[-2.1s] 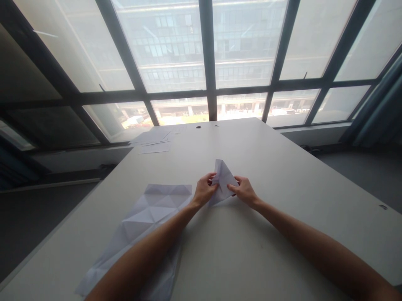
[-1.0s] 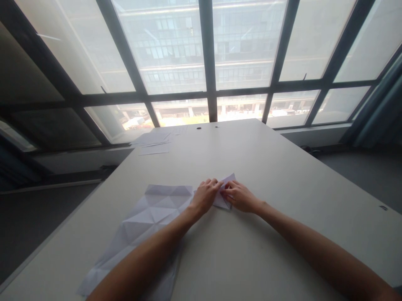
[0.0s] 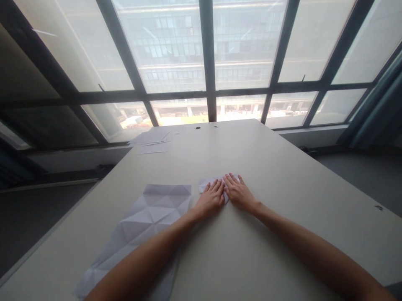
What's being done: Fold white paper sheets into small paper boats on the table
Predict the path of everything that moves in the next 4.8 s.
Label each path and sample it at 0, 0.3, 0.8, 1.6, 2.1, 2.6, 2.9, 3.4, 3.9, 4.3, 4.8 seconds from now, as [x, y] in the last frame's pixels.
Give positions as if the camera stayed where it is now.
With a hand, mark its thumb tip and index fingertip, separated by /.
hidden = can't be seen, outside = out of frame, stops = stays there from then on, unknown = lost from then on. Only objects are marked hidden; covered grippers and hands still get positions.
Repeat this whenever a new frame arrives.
small folded white paper: [223, 187] [221, 187] [222, 187] [223, 187] [221, 185] [218, 185] [217, 185] [216, 165] [221, 178] [226, 180] [227, 182]
left hand: [224, 196]/[226, 183] [224, 195]/[221, 182] [219, 192]/[209, 182] [223, 192]/[223, 184] [229, 203]/[228, 187] [220, 201]/[227, 188] [219, 197]/[227, 187] [213, 172]/[216, 169] [210, 175]/[210, 173] [211, 175]/[211, 175] [208, 176]/[210, 176]
right hand: [225, 189]/[223, 179] [222, 193]/[222, 180] [230, 190]/[232, 177] [230, 190]/[227, 181] [230, 190]/[225, 184] [230, 183]/[226, 185] [228, 186]/[225, 189] [239, 172]/[239, 163] [233, 182]/[233, 182] [238, 179]/[238, 181] [245, 177]/[240, 175]

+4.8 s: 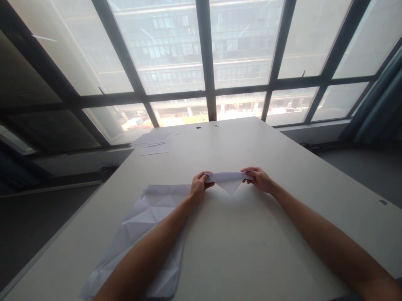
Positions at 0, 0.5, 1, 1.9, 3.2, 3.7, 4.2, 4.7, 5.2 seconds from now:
small folded white paper: [229, 180] [231, 196] [227, 205] [226, 208] [238, 201] [226, 167] [234, 167] [238, 168] [238, 169]
left hand: [210, 175]/[212, 175] [224, 193]/[225, 192] [229, 197]/[224, 202] [231, 183]/[227, 195] [231, 186]/[229, 193] [219, 174]/[219, 175] [216, 173]/[219, 175] [215, 173]/[222, 174] [217, 176]/[222, 176]
right hand: [247, 175]/[242, 173] [247, 177]/[242, 181] [233, 185]/[229, 172] [231, 178]/[230, 182] [236, 168]/[231, 173] [229, 182]/[226, 178] [234, 175]/[234, 174] stops

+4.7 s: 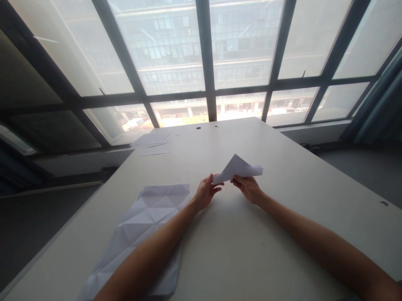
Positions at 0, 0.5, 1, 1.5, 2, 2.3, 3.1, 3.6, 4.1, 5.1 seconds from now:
left hand: [214, 174]/[221, 175] [216, 176]/[222, 176] [214, 175]/[213, 169] [217, 178]/[216, 173] [215, 176]/[220, 178] [217, 178]/[220, 181] [222, 182]/[221, 180] [222, 182]/[223, 184] [222, 184]/[225, 179] [222, 180]/[222, 180]

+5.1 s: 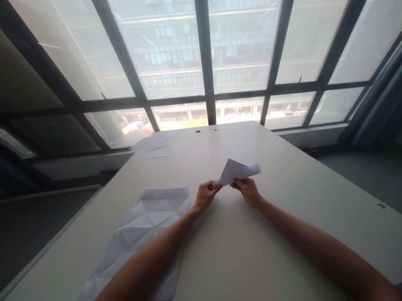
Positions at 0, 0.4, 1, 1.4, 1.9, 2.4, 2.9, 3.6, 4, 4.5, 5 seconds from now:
small folded white paper: [234, 171] [234, 172] [235, 171] [234, 171] [233, 172] [232, 173] [233, 168] [214, 174] [213, 174] [215, 173] [212, 176]
left hand: [222, 184]/[221, 183] [219, 181]/[222, 186] [218, 181]/[220, 181] [220, 182]/[222, 184] [222, 183]/[225, 188] [221, 182]/[225, 186] [217, 180]/[223, 179] [215, 180]/[217, 183] [214, 180]/[217, 183] [220, 183]/[223, 185] [224, 187]/[224, 188]
right hand: [234, 179]/[233, 180] [232, 180]/[232, 181] [234, 178]/[233, 178] [234, 179]/[233, 179] [233, 180]/[231, 181] [237, 175]/[238, 181] [240, 173]/[240, 174] [238, 173]/[232, 177] [235, 181]/[229, 184] [229, 186]/[231, 188] [229, 189]/[228, 193]

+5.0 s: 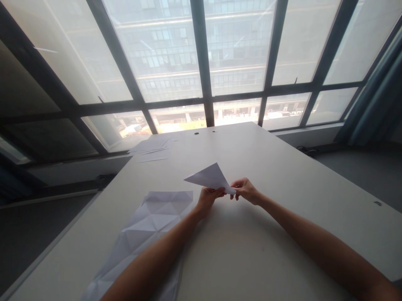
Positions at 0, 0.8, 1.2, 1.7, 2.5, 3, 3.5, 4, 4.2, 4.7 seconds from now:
small folded white paper: [212, 177] [214, 178] [208, 176] [208, 176] [220, 168] [226, 171] [230, 175] [227, 173] [226, 172] [222, 170]
left hand: [224, 188]/[224, 189] [226, 190]/[226, 191] [222, 185]/[222, 188] [223, 187]/[225, 189] [223, 187]/[225, 192] [224, 187]/[223, 194] [222, 185]/[222, 192] [217, 182]/[218, 186] [216, 181]/[217, 185] [209, 178]/[207, 178]
right hand: [229, 189]/[228, 193] [228, 195]/[230, 197] [229, 187]/[230, 198] [227, 186]/[227, 194] [224, 187]/[223, 192] [224, 187]/[226, 195] [245, 168]/[238, 173] [242, 169]/[240, 172] [241, 171]/[239, 171] [236, 176]/[235, 174]

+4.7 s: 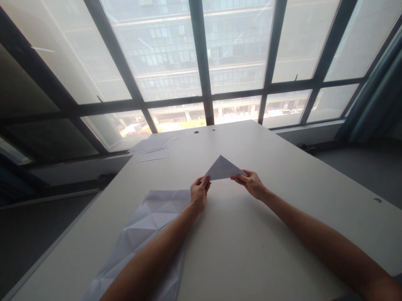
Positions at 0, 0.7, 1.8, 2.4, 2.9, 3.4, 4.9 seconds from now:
small folded white paper: [222, 169] [212, 176] [210, 176] [224, 171] [224, 171] stops
left hand: [209, 176]/[207, 177] [219, 181]/[216, 184] [220, 182]/[219, 185] [207, 174]/[210, 173] [211, 176]/[211, 175] stops
right hand: [237, 175]/[235, 172] [232, 175]/[225, 183] [226, 183]/[223, 186] [238, 174]/[237, 177] [239, 174]/[237, 177] [239, 176]/[241, 183] [239, 174]/[237, 177]

